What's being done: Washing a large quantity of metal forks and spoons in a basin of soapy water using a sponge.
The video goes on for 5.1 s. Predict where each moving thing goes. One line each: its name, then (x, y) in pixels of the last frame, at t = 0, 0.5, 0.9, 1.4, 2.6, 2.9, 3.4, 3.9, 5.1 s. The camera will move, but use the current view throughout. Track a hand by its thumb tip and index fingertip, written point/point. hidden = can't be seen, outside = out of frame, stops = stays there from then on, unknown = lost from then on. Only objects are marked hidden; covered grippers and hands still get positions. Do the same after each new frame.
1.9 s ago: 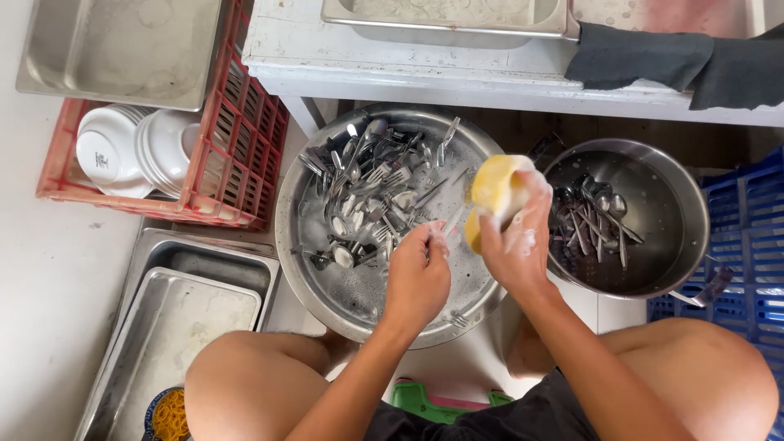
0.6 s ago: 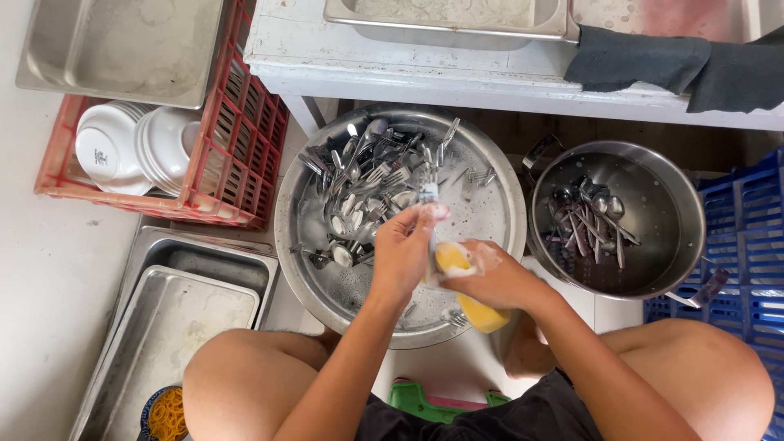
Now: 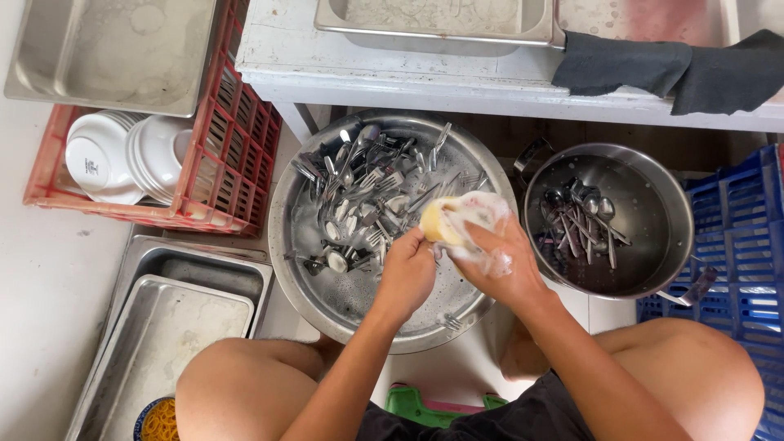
yellow sponge: (456, 220) (474, 208) (475, 213) (500, 217) (472, 222) (496, 212) (481, 223) (502, 262) (500, 236)
metal fork: (434, 241) (443, 240) (444, 240) (429, 219) (431, 244) (444, 236) (437, 244) (454, 218) (462, 224)
left hand: (429, 245)/(443, 258) (433, 248)/(447, 265) (431, 251)/(445, 268) (424, 237)/(434, 249) (434, 238)/(447, 243) (440, 235)/(447, 236) (440, 234)/(453, 244) (447, 230)/(452, 239) (448, 242)/(452, 240)
right hand: (448, 245)/(452, 222) (461, 223)/(472, 210) (461, 233)/(475, 218) (489, 207)/(518, 176) (458, 242)/(462, 220) (481, 224)/(496, 200) (475, 246)/(477, 236) (488, 219)/(473, 235) (495, 222)/(513, 201)

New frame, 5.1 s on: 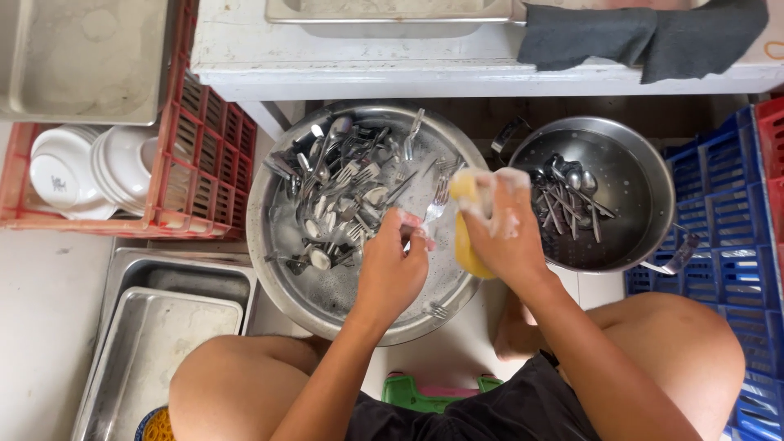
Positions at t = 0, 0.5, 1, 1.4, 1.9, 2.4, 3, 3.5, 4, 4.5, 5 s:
yellow sponge: (472, 223) (446, 303) (453, 299) (467, 262) (468, 272) (468, 275) (467, 276) (468, 275) (471, 281) (469, 288) (462, 263)
metal fork: (429, 216) (497, 220) (448, 229) (443, 235) (455, 203) (438, 251) (452, 205) (451, 206) (490, 187) hidden hidden
left hand: (415, 235)/(420, 232) (488, 232)/(496, 224) (456, 210)/(453, 205) (445, 231)/(443, 227) (461, 203)/(459, 201) (442, 237)/(439, 231) (453, 214)/(452, 211) (450, 206)/(453, 202) (483, 195)/(490, 196) (504, 203)/(506, 197) (429, 216)/(428, 207)
right hand: (465, 209)/(483, 186) (439, 272)/(443, 253) (433, 270)/(442, 243) (466, 232)/(485, 225) (460, 241)/(476, 237) (459, 243)/(473, 239) (457, 243)/(471, 237) (458, 242)/(471, 237) (461, 245)/(470, 231) (455, 245)/(471, 235) (452, 230)/(465, 228)

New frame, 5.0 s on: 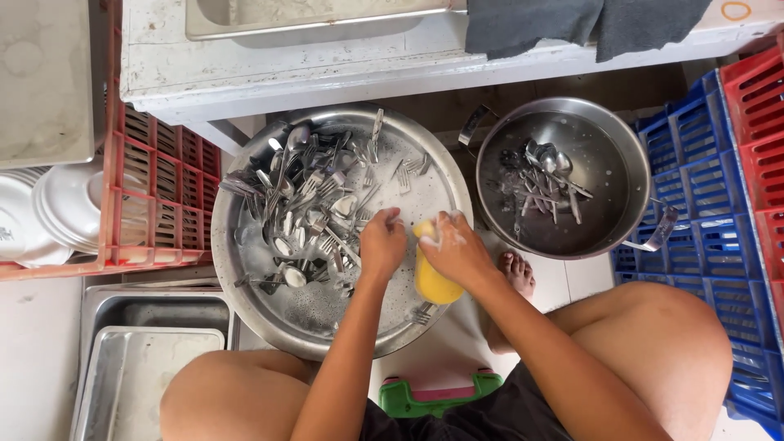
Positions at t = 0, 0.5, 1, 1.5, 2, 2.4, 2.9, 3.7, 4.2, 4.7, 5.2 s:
yellow sponge: (436, 269) (434, 261) (431, 247) (423, 218) (392, 201) (373, 210) (396, 189) (390, 214) (388, 214) (425, 241) (404, 253)
metal fork: (404, 180) (404, 180) (392, 191) (365, 198) (361, 229) (345, 236) (360, 224) (355, 240) (360, 235) (372, 210) (359, 219)
left hand: (399, 223)/(398, 212) (411, 211)/(399, 203) (396, 202)/(395, 194) (353, 210)/(373, 208) (353, 238)/(370, 234) (342, 234)/(353, 252) (348, 238)/(364, 256) (350, 239)/(366, 242) (357, 240)/(364, 230) (364, 225)/(370, 228) (354, 214)/(363, 198)
right hand: (422, 237)/(436, 233) (423, 230)/(436, 223) (422, 220)/(434, 209) (401, 185)/(419, 168) (382, 217)/(392, 199) (367, 226)/(377, 213) (393, 211)/(405, 188) (388, 234)/(401, 220) (383, 236)/(390, 223) (406, 199)/(397, 219) (387, 236)/(384, 215)

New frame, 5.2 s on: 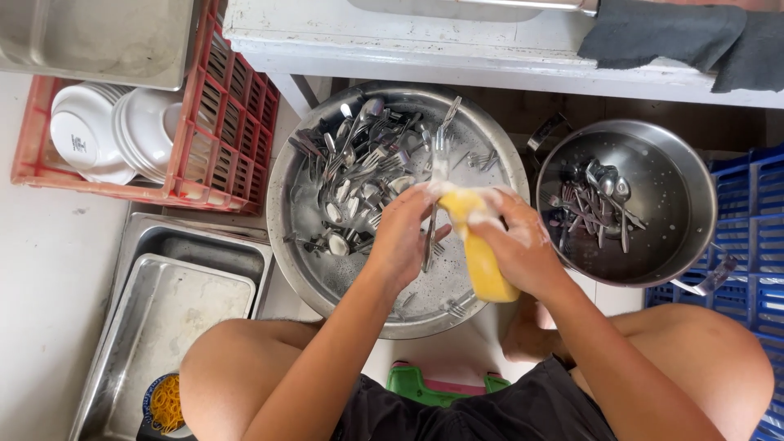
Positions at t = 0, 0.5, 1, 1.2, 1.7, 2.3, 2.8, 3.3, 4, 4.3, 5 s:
yellow sponge: (481, 244) (468, 264) (462, 241) (478, 209) (492, 235) (477, 264) (481, 258) (478, 254) (478, 254) (478, 256) (488, 277)
metal fork: (435, 202) (424, 187) (431, 189) (449, 195) (443, 212) (459, 201) (466, 222) (461, 208) (470, 192) (460, 219) (568, 181)
left hand: (438, 196)/(445, 182) (427, 178)/(433, 165) (433, 192)/(442, 184) (440, 213)/(454, 201) (435, 224)/(441, 225) (454, 213)/(453, 210) (461, 210)/(453, 205) (457, 218)/(458, 223) (464, 196)/(472, 192) (457, 221)/(455, 223) (562, 192)/(553, 194)
right hand: (469, 224)/(467, 203) (453, 259)/(454, 234) (457, 262)/(460, 241) (468, 230)/(476, 208) (488, 205)/(501, 192) (484, 234)/(498, 225) (490, 227)/(505, 219) (488, 225)/(502, 218) (487, 226)/(501, 219) (484, 228)/(500, 221) (489, 234)/(499, 229)

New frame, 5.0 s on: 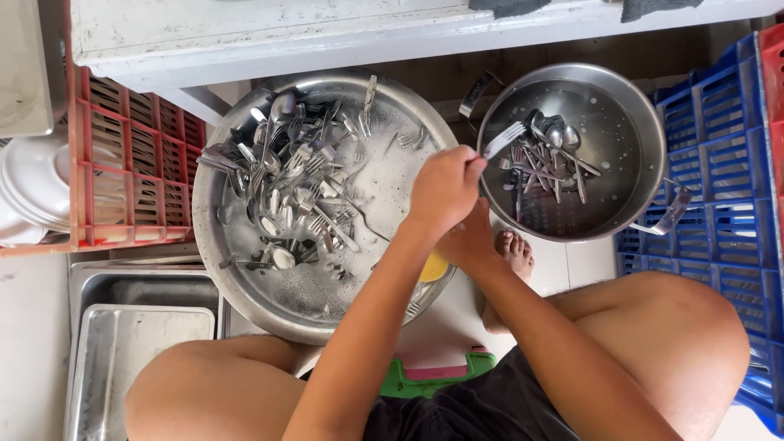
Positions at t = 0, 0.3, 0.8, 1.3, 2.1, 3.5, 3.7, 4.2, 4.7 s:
yellow sponge: (432, 265) (426, 257) (422, 250) (419, 250) (406, 200) (373, 195) (406, 148) (365, 186) (364, 179)
metal spoon: hidden hidden hidden hidden (366, 190) (357, 204) (349, 198) (338, 214) (335, 210)
left hand: (485, 162)/(479, 166) (440, 172)/(443, 166) (416, 189)/(414, 181) (401, 190)/(399, 188) (355, 231)/(364, 221) (350, 233)/(364, 254) (345, 232)/(358, 255) (334, 216)/(350, 230) (327, 222)/(349, 225)
right hand: (425, 219)/(435, 211) (421, 225)/(436, 214) (420, 218)/(435, 206) (419, 218)/(431, 207) (411, 161)/(399, 161) (374, 227)/(372, 214) (405, 169)/(405, 145) (371, 213)/(380, 214) (367, 203)/(361, 180)

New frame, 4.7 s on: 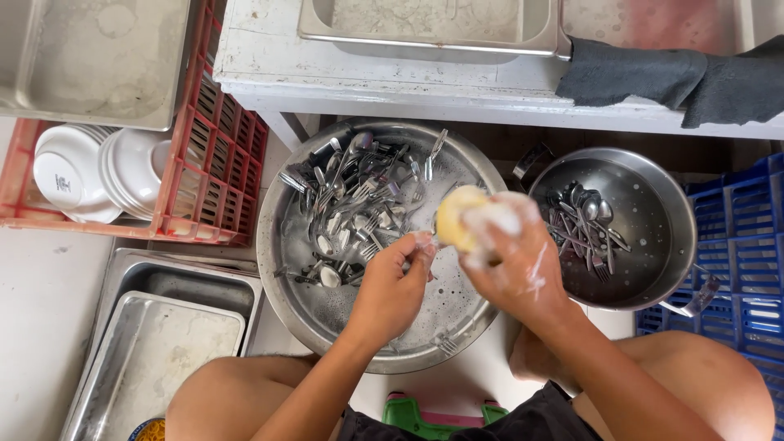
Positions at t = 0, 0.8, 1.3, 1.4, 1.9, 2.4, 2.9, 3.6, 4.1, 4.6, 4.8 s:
yellow sponge: (470, 220) (470, 234) (484, 217) (496, 213) (452, 217) (474, 202) (477, 260) (459, 329) (440, 298) (450, 300) (444, 288)
metal spoon: (431, 243) (433, 238) (438, 237) (442, 229) (417, 236) (424, 227) (439, 220) (409, 214) (407, 210) (405, 211) (412, 207)
left hand: (424, 251)/(441, 258) (419, 242)/(433, 256) (425, 247)/(439, 253) (425, 243)/(442, 246) (411, 240)/(420, 247) (414, 245)/(422, 255) (436, 229)/(416, 228) (407, 201)/(416, 199) (405, 205)/(407, 206) (402, 204)/(405, 204) (407, 211)/(413, 209)
right hand: (468, 241)/(468, 221) (463, 219)/(477, 184) (483, 210)/(489, 178) (496, 197)/(505, 169) (449, 250)/(462, 228) (462, 227)/(477, 209) (468, 214)/(463, 223) (430, 318)/(429, 310) (439, 329)/(444, 304) (450, 316)/(449, 299) (444, 316)/(450, 301)

